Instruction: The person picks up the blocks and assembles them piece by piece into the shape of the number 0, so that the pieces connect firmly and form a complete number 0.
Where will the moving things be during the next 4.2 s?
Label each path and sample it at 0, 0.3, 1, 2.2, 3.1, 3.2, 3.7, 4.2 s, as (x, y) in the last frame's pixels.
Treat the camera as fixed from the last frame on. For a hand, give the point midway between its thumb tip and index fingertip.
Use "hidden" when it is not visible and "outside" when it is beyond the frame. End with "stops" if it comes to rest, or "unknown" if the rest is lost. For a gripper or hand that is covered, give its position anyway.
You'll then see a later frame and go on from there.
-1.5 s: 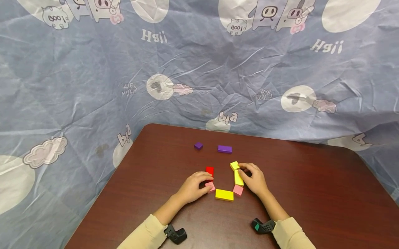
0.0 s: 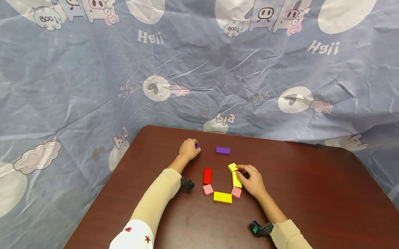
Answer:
small purple cube block: (196, 147) (197, 147) (206, 150) (212, 164) stops
left hand: (203, 146) (203, 147) (213, 151) (219, 164) (213, 165) stops
right hand: (241, 170) (241, 170) (241, 170) (241, 170) (241, 170) (241, 170) (242, 166) (231, 150)

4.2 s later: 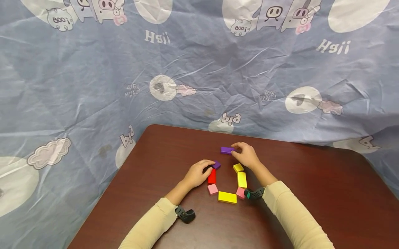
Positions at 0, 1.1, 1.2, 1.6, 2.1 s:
long purple rectangular block: (228, 150) (227, 152) (226, 153) (227, 157) (227, 161)
right hand: (237, 150) (229, 151) (229, 152) (229, 157) (228, 161)

